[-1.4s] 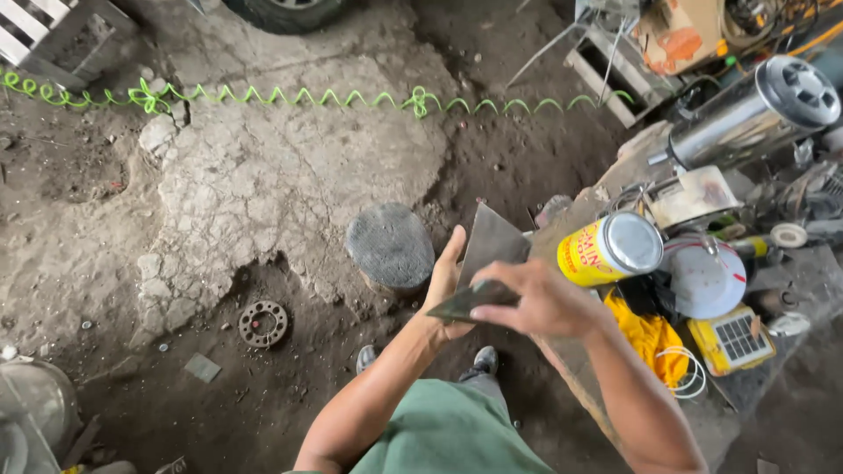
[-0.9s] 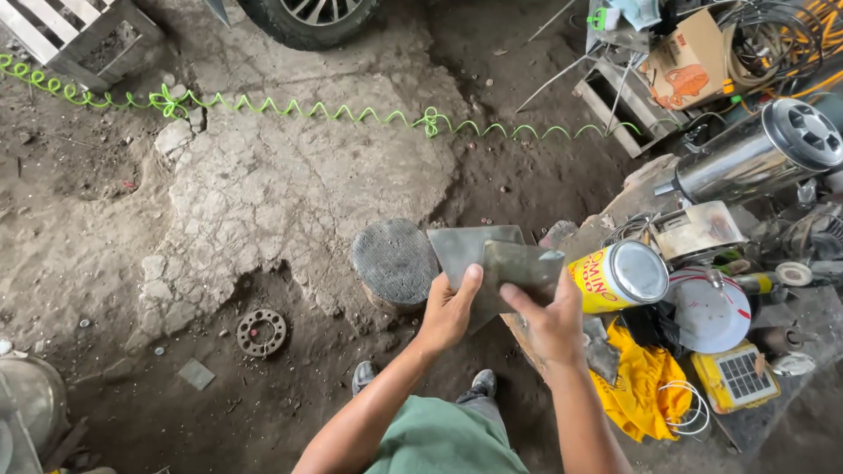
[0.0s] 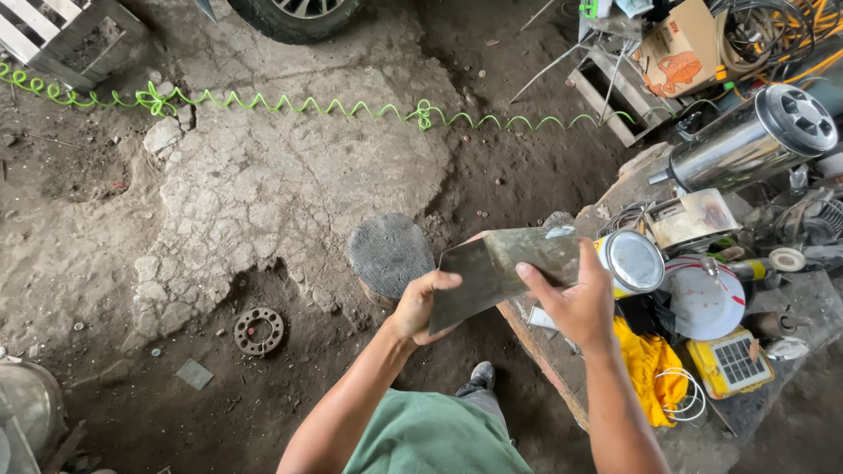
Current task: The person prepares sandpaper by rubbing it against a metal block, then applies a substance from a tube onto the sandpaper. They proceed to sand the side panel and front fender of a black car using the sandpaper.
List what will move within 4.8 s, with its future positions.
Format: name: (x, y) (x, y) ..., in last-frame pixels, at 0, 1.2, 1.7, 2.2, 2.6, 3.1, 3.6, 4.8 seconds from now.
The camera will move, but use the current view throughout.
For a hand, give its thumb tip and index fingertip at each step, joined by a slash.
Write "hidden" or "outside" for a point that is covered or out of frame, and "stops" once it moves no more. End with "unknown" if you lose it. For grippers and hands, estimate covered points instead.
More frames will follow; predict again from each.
large gray metal mixing plate: (464, 283) (461, 264) (454, 240) (478, 331) (474, 282) (496, 277) (498, 296) (536, 291)
small stained metal scraper: (531, 259) (510, 233) (478, 299) (536, 264) (572, 282) (542, 285) (549, 299) (673, 290)
left hand: (456, 271)/(489, 254) (433, 246)/(477, 215) (424, 225)/(436, 195) (486, 299)/(490, 286) (471, 262)/(472, 250) (475, 273)/(478, 270) (469, 265)/(474, 244) (539, 293)/(531, 258)
right hand: (521, 269)/(541, 246) (485, 265)/(504, 249) (481, 294)/(500, 266) (535, 269)/(552, 245) (556, 294)/(563, 280) (540, 294)/(549, 274) (550, 305)/(559, 281) (698, 288)/(700, 282)

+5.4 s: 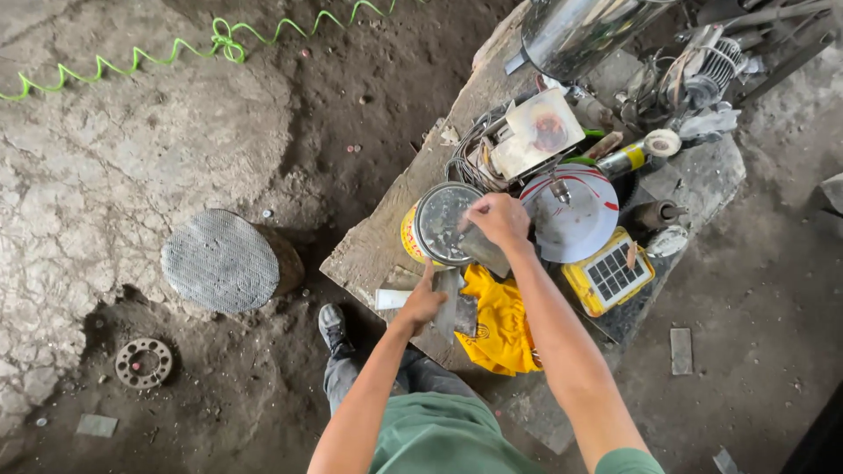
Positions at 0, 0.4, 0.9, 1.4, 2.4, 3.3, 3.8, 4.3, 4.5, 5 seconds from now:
large gray metal mixing plate: (445, 303) (449, 295) (404, 302) (373, 299) (381, 298) (384, 242) (425, 208) (397, 207) (370, 230) (374, 250)
small stained metal scraper: (485, 248) (488, 233) hidden hidden (465, 215) (463, 218) (489, 219) (472, 220) (466, 221) (454, 222)
round metal can lid: (450, 221) (451, 219) (474, 250) (470, 318) (462, 319) stops
left hand: (446, 296)/(425, 257) (449, 293)/(425, 253) (401, 295)/(400, 270) (362, 297)/(362, 288) (380, 300)/(380, 296) (380, 250)/(378, 238) (418, 205)/(424, 207) (382, 212)/(389, 208) (361, 235)/(366, 229) (372, 255)/(372, 245)
right hand: (472, 212)/(479, 207) (472, 200)/(482, 189) (504, 242)/(510, 238) (458, 351)/(463, 352) (465, 220)/(474, 212) (469, 223)/(469, 208) (496, 225)/(481, 207) (474, 228)/(461, 213) (452, 219)/(457, 209) (459, 227)/(457, 212)

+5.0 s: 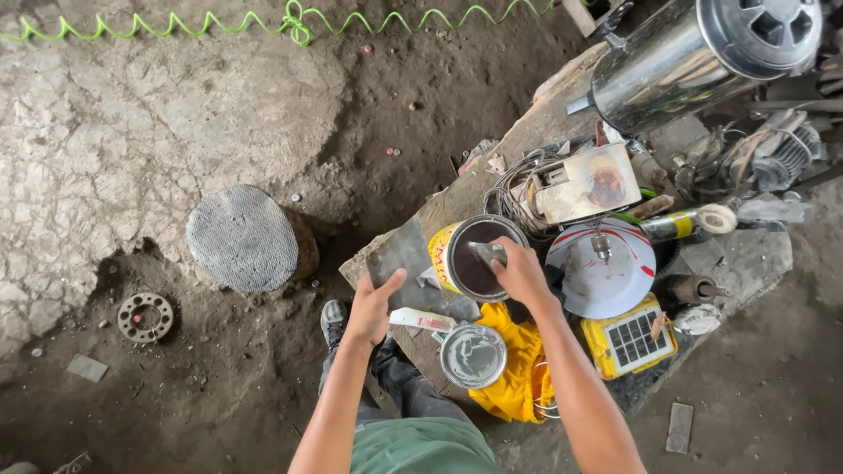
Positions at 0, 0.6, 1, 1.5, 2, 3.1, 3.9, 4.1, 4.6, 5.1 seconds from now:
large gray metal mixing plate: (404, 267) (455, 239) (475, 242) (469, 262) (473, 242) (477, 294) (376, 296) (373, 298) (345, 317) (300, 334)
small stained metal scraper: (489, 254) (546, 271) (519, 272) (539, 269) (502, 297) (527, 277) (415, 257) (407, 258) (379, 271) (337, 287)
round metal can lid: (473, 355) (473, 355) (473, 355) (473, 355) (473, 355) (473, 355) (518, 339) (500, 264) (490, 252) (490, 252)
white tube with red tip: (421, 320) (421, 320) (421, 320) (421, 320) (421, 320) (421, 320) (421, 320) (421, 320) (421, 320) (404, 313)
left hand: (402, 272)/(403, 261) (454, 241)/(456, 244) (471, 246)/(481, 244) (465, 266)/(472, 266) (473, 251)/(466, 249) (461, 297)/(472, 296) (361, 297)/(372, 288) (354, 302)/(364, 293) (327, 316)/(336, 306) (280, 332)/(293, 322)
right hand: (493, 261)/(494, 245) (552, 283)/(541, 254) (518, 294)/(509, 268) (545, 304)/(522, 268) (516, 320)/(489, 287) (550, 309)/(533, 291) (518, 385)/(522, 375) (490, 314)/(492, 311) (446, 316)/(453, 309) (444, 318)/(442, 298)

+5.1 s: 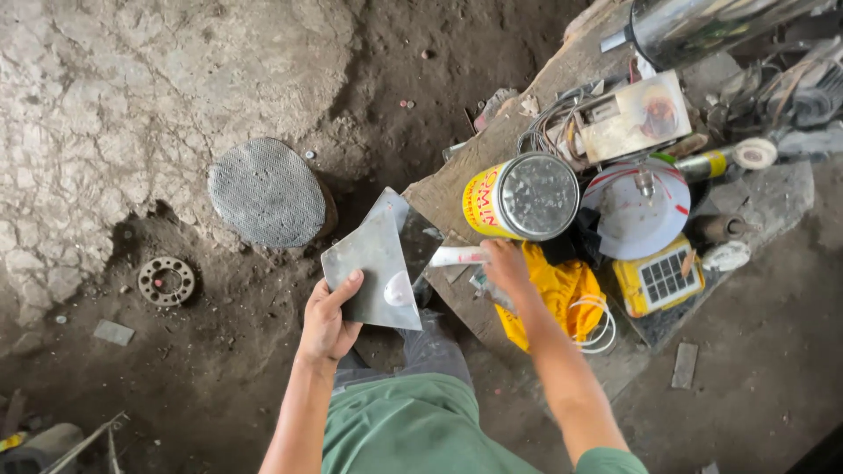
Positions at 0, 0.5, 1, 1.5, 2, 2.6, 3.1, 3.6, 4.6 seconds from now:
large gray metal mixing plate: (373, 274) (368, 288) (362, 320) (348, 331) (342, 339) (360, 314) (369, 296) (366, 290) (274, 336)
small stained metal scraper: (406, 226) (402, 224) (378, 250) (360, 249) (360, 258) (369, 236) (393, 223) (372, 218) (336, 201)
white tube with red tip: (460, 255) (472, 293) (464, 324) (449, 328) (455, 319) (505, 297) (480, 310) (541, 184) hidden
left hand: (355, 272)/(363, 263) (347, 284)/(362, 278) (349, 318)/(367, 302) (337, 334)/(357, 312) (336, 345)/(349, 313) (351, 320)/(365, 295) (358, 299)/(377, 283) (353, 289)/(365, 267) (240, 340)/(255, 312)
right hand: (485, 264)/(482, 244) (455, 294)/(472, 277) (422, 308)/(434, 303) (398, 321)/(415, 315) (421, 305)/(422, 307) (461, 274)/(462, 272) (447, 296)/(450, 282) (532, 199)/(546, 172) (350, 211)/(335, 191)

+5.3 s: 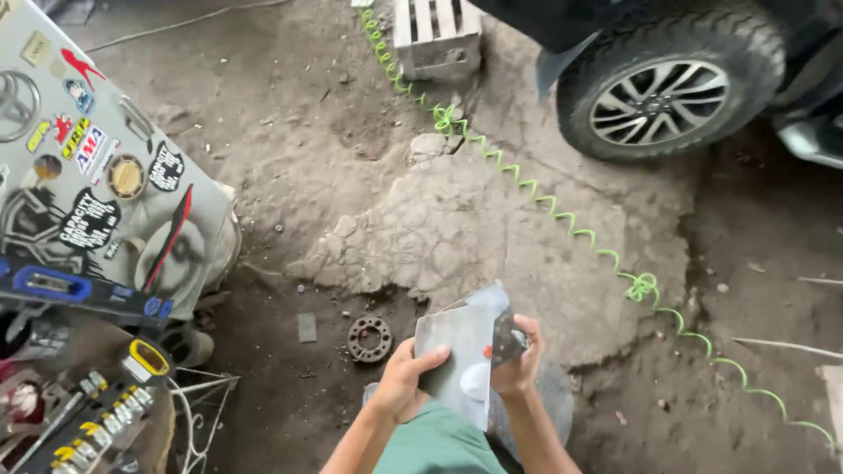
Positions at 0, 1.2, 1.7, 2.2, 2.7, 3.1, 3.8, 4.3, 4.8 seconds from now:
large gray metal mixing plate: (456, 359) outside outside outside outside outside outside outside outside
small stained metal scraper: (499, 323) outside outside outside outside outside outside outside outside
left hand: (446, 358)/(458, 347) outside outside outside outside outside outside outside outside
right hand: (489, 347)/(503, 333) outside outside outside outside outside outside outside outside

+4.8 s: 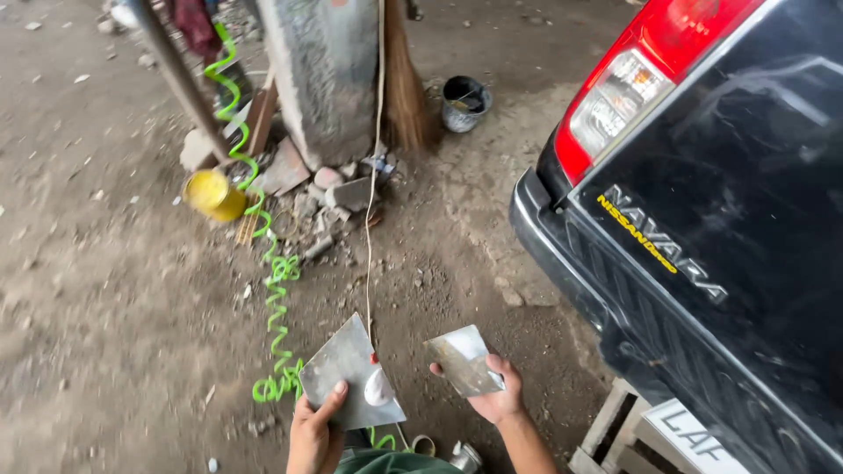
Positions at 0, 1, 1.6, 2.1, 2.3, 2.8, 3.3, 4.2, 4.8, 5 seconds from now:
large gray metal mixing plate: (350, 379) (476, 27) outside outside outside outside outside outside outside outside
small stained metal scraper: (465, 362) (561, 11) outside outside outside outside outside outside outside outside
left hand: (338, 384)/(341, 372) (470, 21)/(470, 28) outside outside outside outside outside outside outside outside
right hand: (496, 354)/(455, 336) (577, 10)/(561, 11) outside outside outside outside outside outside outside outside

